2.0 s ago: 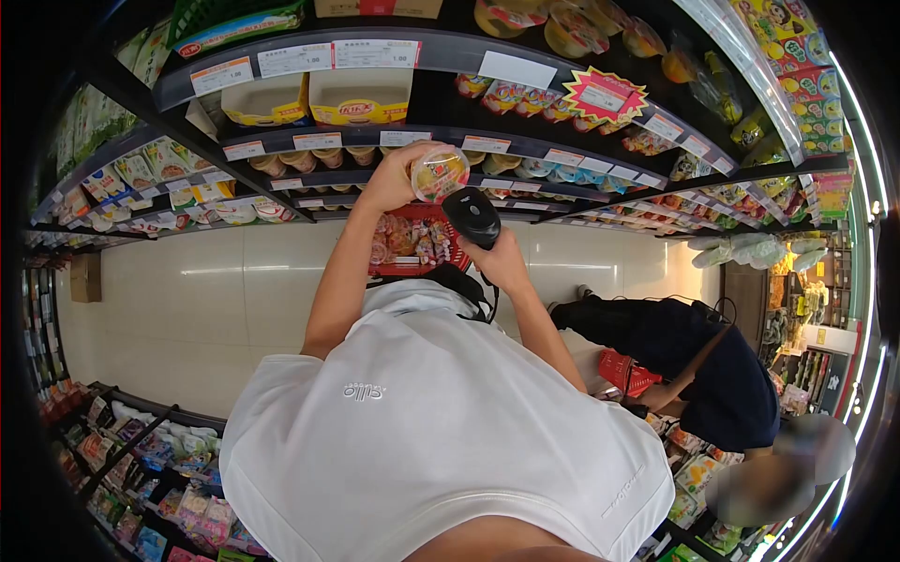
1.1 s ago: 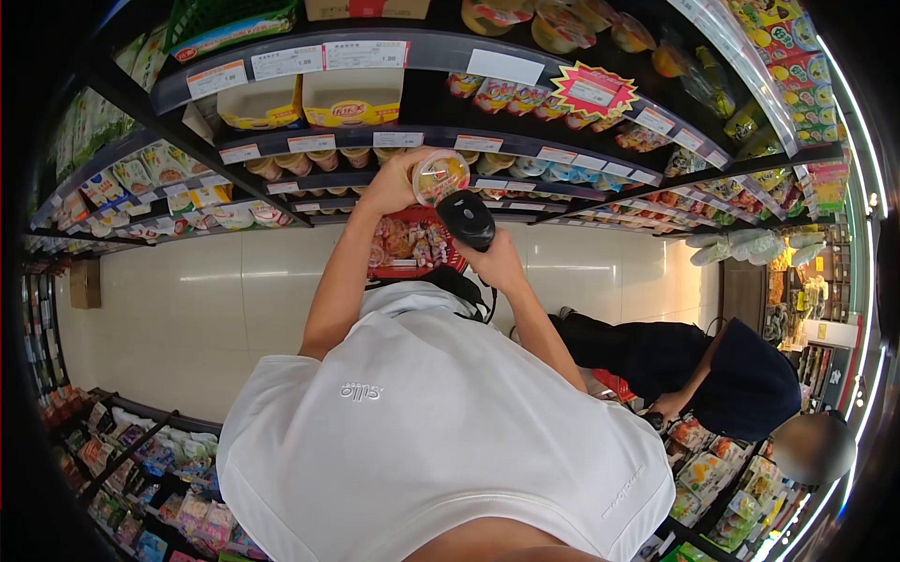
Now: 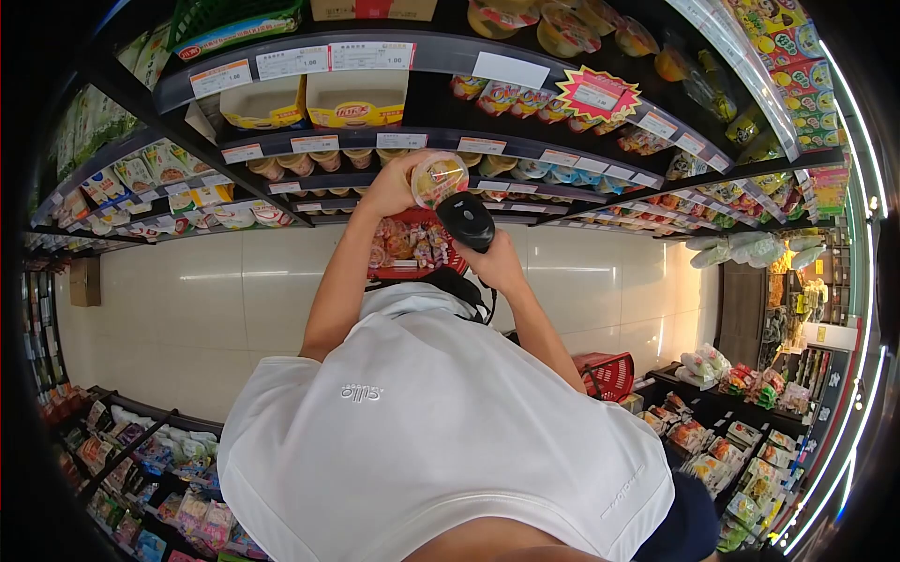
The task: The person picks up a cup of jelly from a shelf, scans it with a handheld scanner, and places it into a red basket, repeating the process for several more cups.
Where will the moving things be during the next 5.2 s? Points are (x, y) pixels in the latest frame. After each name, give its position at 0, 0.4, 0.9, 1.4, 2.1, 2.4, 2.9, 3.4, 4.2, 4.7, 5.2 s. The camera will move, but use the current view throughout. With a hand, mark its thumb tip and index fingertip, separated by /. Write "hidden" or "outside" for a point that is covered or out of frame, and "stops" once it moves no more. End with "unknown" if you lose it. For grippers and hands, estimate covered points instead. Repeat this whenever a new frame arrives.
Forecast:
fruit jelly cup with pink-trimmed lid: (439, 178) (439, 179) (427, 169) (416, 160) (477, 212) (486, 227) (486, 232) (423, 271) (414, 234) hidden hidden
black handheld barcode scanner: (467, 221) (467, 221) (469, 222) (463, 240) (518, 295) stops
right hand: (455, 249)/(459, 235) (456, 248)/(461, 235) (459, 249)/(464, 236) (458, 254)/(476, 252) (475, 201)/(503, 170) (479, 213)/(502, 179) (493, 182)/(467, 194) (425, 259)/(427, 254) (406, 236)/(418, 232) (426, 267)/(430, 256) (476, 235)/(479, 219)

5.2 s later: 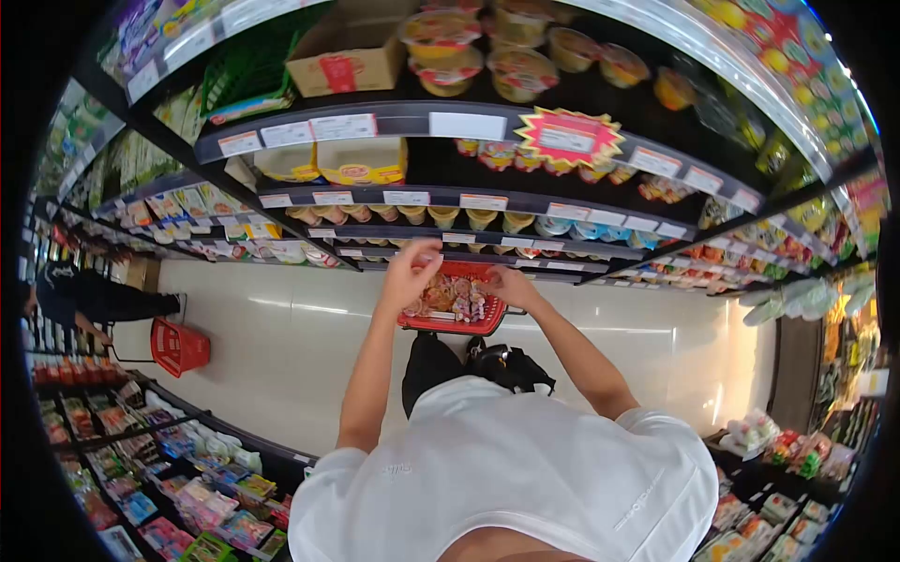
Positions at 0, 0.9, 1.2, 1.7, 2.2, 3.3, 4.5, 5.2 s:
black handheld barcode scanner: (492, 360) (492, 360) (492, 360) (492, 360) (492, 360) (492, 360) (492, 360) (395, 357)
fruit jelly cup with pink-trimmed lid: (440, 32) (420, 36) (416, 35) (495, 166) (518, 196) (479, 207) (395, 198) (389, 198)
left hand: (440, 263)/(439, 246) (471, 56)/(381, 27) (470, 57)/(387, 23) (459, 199)/(542, 154) (552, 258)/(554, 223) (496, 259)/(468, 217) (376, 233)/(372, 209) (354, 243)/(304, 185)
right hand: (481, 291)/(488, 276) (553, 325)/(559, 316) (546, 334)/(553, 324) (543, 331)/(550, 321) (531, 331)/(537, 321) (519, 337)/(524, 328) (456, 341)/(471, 338) (397, 367)/(419, 339)

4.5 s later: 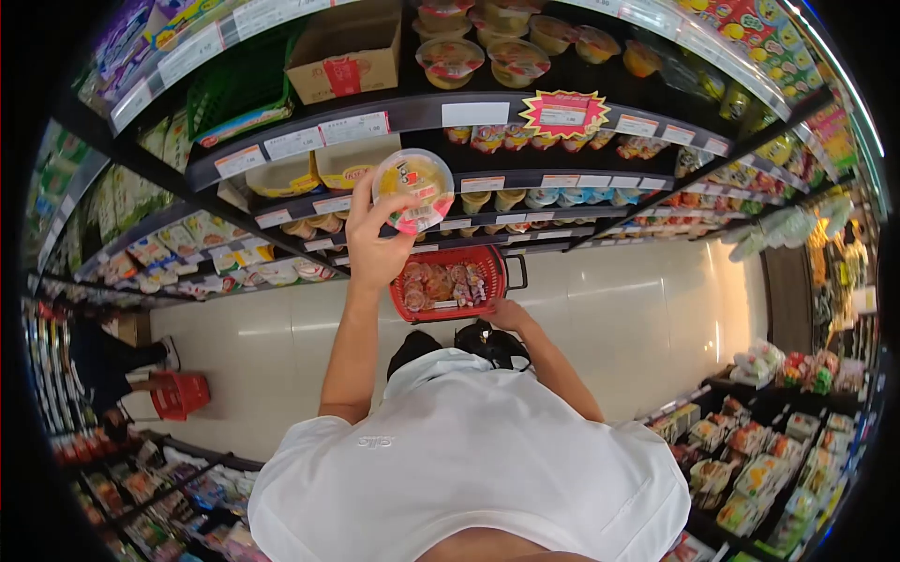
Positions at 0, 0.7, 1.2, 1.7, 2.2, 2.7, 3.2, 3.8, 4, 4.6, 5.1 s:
black handheld barcode scanner: (475, 336) (436, 343) (455, 306) (457, 313) (468, 313) (465, 307) (462, 304) (442, 306) (430, 344) (441, 351) (436, 403)
fruit jelly cup with pink-trimmed lid: (412, 190) (376, 204) (383, 209) (424, 243) (442, 253) (443, 248) (439, 244) (367, 208) (374, 219) (428, 297) (444, 277)
left hand: (414, 221)/(413, 198) (399, 233)/(339, 185) (406, 229)/(347, 184) (428, 257)/(406, 217) (439, 265)/(426, 227) (440, 262)/(427, 223) (446, 259)/(421, 216) (394, 226)/(354, 203) (389, 242)/(362, 214) (429, 313)/(423, 289) (454, 294)/(447, 275)
right hand: (478, 320)/(490, 315) (429, 357)/(442, 327) (435, 330)/(457, 282) (433, 331)/(466, 284) (447, 330)/(479, 281) (446, 323)/(477, 276) (445, 321)/(474, 273) (434, 323)/(463, 284) (426, 354)/(436, 320) (439, 355)/(451, 360) (470, 361)/(472, 364)

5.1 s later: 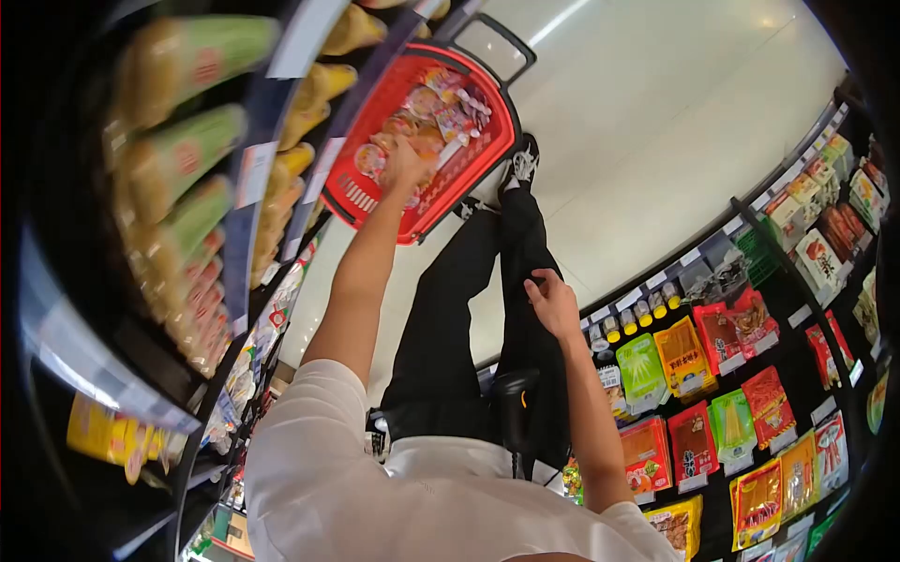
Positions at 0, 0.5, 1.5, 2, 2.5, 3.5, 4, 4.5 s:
left hand: (435, 158)/(403, 137) (439, 202)/(429, 200) (291, 466)/(279, 444) (268, 526)/(244, 500) (273, 534)/(249, 514) unknown
right hand: (526, 284)/(535, 276) (499, 299)/(507, 292) unknown

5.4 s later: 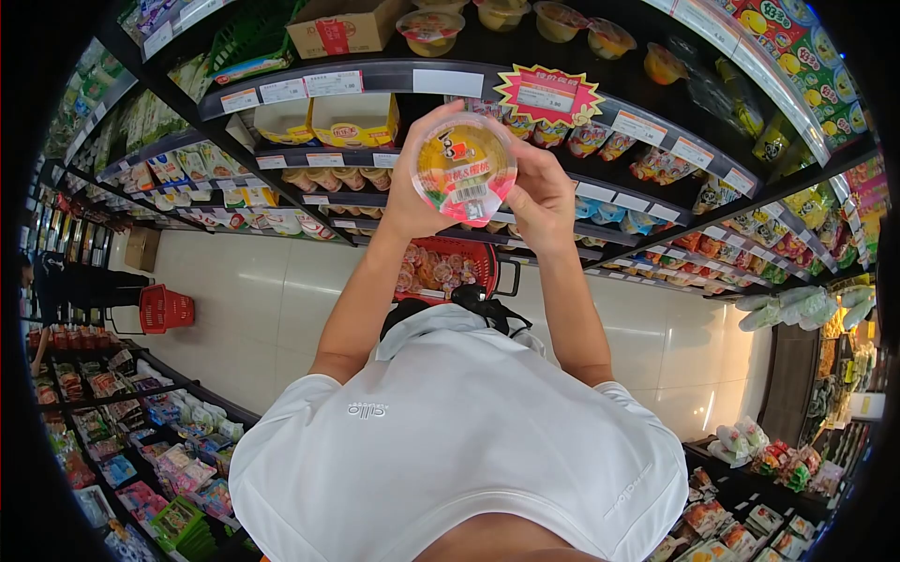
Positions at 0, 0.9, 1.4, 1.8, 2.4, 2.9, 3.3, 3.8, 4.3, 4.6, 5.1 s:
fruit jelly cup with pink-trimmed lid: (464, 167) (461, 170) (452, 172) (445, 177) (435, 185) (438, 188) (440, 181) (452, 186) (465, 184) (462, 179) (441, 168)
left hand: (493, 211)/(455, 106) (486, 212)/(459, 112) (483, 212)/(453, 113) (476, 217)/(443, 119) (468, 225)/(429, 125) (470, 228)/(432, 129) (468, 215)/(429, 128) (476, 217)/(443, 132) (488, 216)/(455, 133) (489, 212)/(452, 130) (471, 200)/(428, 123)
right hand: (504, 195)/(504, 148) (498, 197)/(508, 129) (486, 203)/(508, 128) (479, 200)/(489, 137) (478, 192)/(479, 145) (488, 182)/(481, 152) (511, 167)/(497, 153) (494, 179)/(489, 203) (511, 177)/(502, 199) (525, 177)/(515, 197) (462, 267)/(473, 272)

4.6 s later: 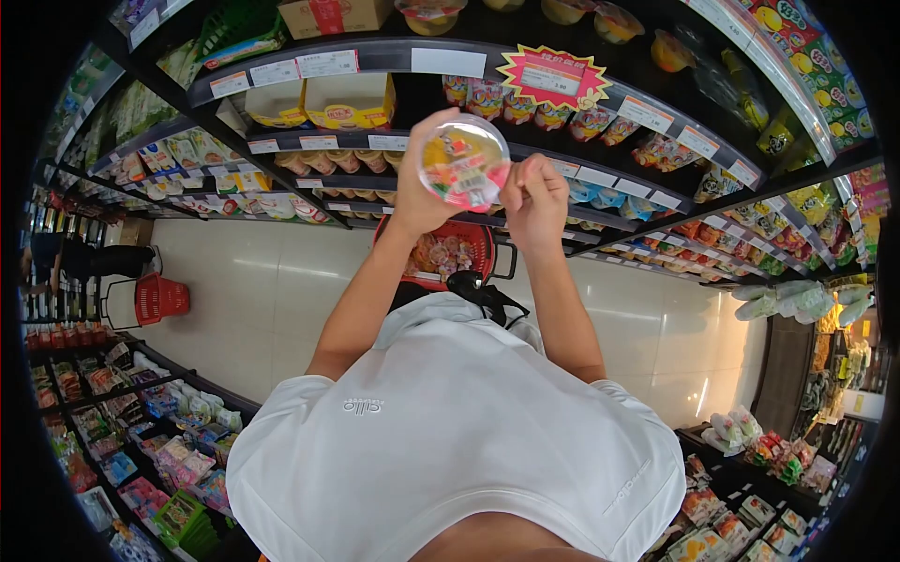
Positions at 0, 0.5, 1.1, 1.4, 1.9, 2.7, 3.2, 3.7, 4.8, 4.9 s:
black handheld barcode scanner: (464, 282) (464, 282) (453, 281) (482, 216) (466, 207) (465, 208) (489, 200) (450, 283) stops
fruit jelly cup with pink-trimmed lid: (464, 163) (442, 151) (441, 155) (415, 155) (423, 166) (412, 157) (405, 151) (396, 150) (417, 175) (421, 178)
left hand: (492, 197)/(454, 111) (473, 184)/(428, 104) (465, 185)/(428, 107) (439, 180)/(403, 114) (444, 184)/(417, 125) unknown
right hand: (530, 161)/(520, 183) (460, 252)/(472, 257) (447, 298)/(463, 269) (476, 240)/(477, 214) (456, 243)/(463, 238) (454, 245)/(464, 239) (474, 232)/(479, 228) (444, 295)/(467, 286) (459, 200)/(462, 188) (454, 206)/(455, 186)

